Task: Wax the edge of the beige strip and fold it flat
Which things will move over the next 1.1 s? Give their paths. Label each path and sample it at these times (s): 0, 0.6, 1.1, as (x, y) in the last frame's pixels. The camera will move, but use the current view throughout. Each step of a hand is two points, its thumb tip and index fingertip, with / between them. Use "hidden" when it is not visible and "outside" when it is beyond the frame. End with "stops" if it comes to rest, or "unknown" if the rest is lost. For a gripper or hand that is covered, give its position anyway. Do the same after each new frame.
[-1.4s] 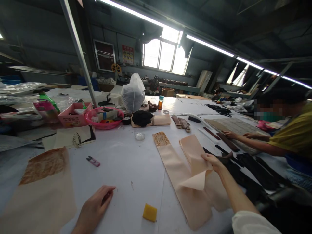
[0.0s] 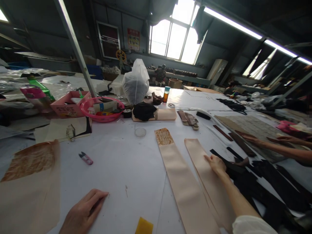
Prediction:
right hand: (204, 155)/(210, 162) (187, 172)/(188, 170) (182, 201)/(180, 199)

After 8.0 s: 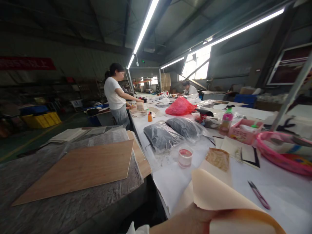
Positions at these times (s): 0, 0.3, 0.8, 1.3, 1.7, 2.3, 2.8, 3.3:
beige fabric strip with brown-stained end: hidden (241, 212) outside outside outside outside outside outside

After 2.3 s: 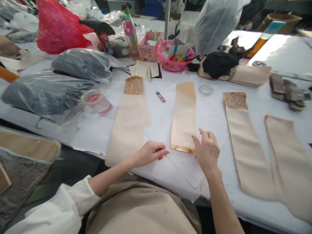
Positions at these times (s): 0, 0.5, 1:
left hand: (169, 152)/(165, 157) outside (176, 173)/(179, 165)
right hand: (194, 134)/(197, 129) (228, 173)/(227, 164) (188, 170)/(183, 160)

